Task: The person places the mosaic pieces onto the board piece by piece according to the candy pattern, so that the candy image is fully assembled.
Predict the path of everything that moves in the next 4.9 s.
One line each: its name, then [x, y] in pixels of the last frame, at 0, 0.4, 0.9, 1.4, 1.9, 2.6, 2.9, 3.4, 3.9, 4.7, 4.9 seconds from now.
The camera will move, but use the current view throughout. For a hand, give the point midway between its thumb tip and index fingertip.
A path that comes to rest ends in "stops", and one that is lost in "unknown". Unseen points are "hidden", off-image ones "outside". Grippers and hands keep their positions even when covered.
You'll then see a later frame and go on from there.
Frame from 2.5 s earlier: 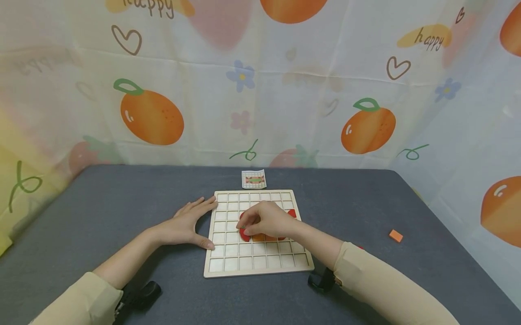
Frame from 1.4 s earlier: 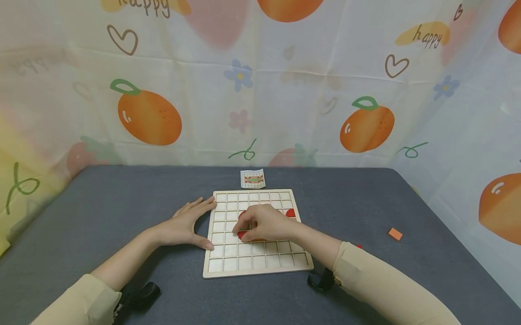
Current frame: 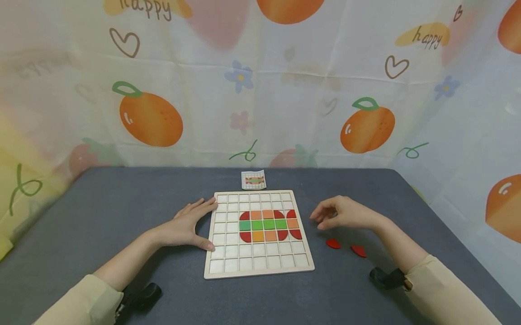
orange square tile: [396, 235] [396, 235] [396, 235] [396, 233] [390, 225] [321, 197] [283, 198] [247, 202] [230, 210] [232, 225] [231, 226]
right hand: [310, 223] [352, 221] [391, 231] [390, 234] [382, 224] [313, 198] [276, 197] [242, 201] [225, 208] [227, 222] [227, 223]

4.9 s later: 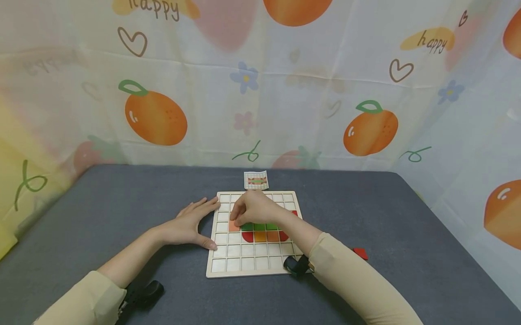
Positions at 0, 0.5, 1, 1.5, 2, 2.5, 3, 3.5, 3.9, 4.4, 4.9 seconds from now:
red quarter-circle tile: [335, 245] [335, 245] [335, 245] [335, 245] [335, 245] [334, 245] [335, 244] [335, 238] [324, 221] [296, 203] [263, 202]
right hand: [229, 222] [229, 223] [252, 212] [298, 217] [325, 233] [332, 242] [332, 243] [331, 239] [317, 224] [287, 204] [256, 198]

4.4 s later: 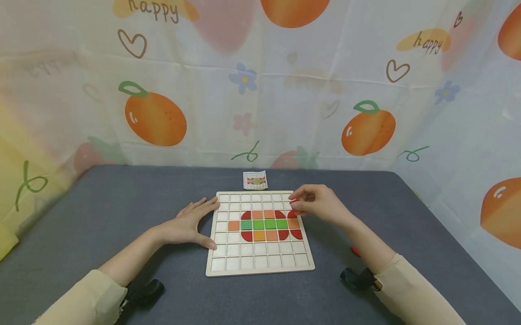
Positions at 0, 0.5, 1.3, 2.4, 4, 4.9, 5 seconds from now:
red quarter-circle tile: [295, 202] [262, 202] [233, 212] stops
right hand: [286, 203] [255, 198] [227, 208] [227, 213] [322, 231] [351, 247] [349, 245]

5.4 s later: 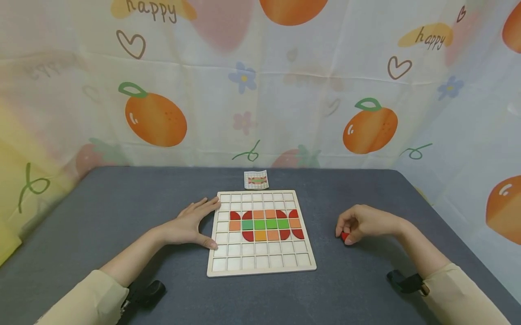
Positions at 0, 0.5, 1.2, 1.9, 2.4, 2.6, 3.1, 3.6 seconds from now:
red quarter-circle tile: [345, 237] [303, 222] [258, 224] [234, 230] [234, 236] stops
right hand: [336, 239] [299, 223] [249, 224] [229, 226] [230, 232] [229, 234] [229, 232] [257, 204]

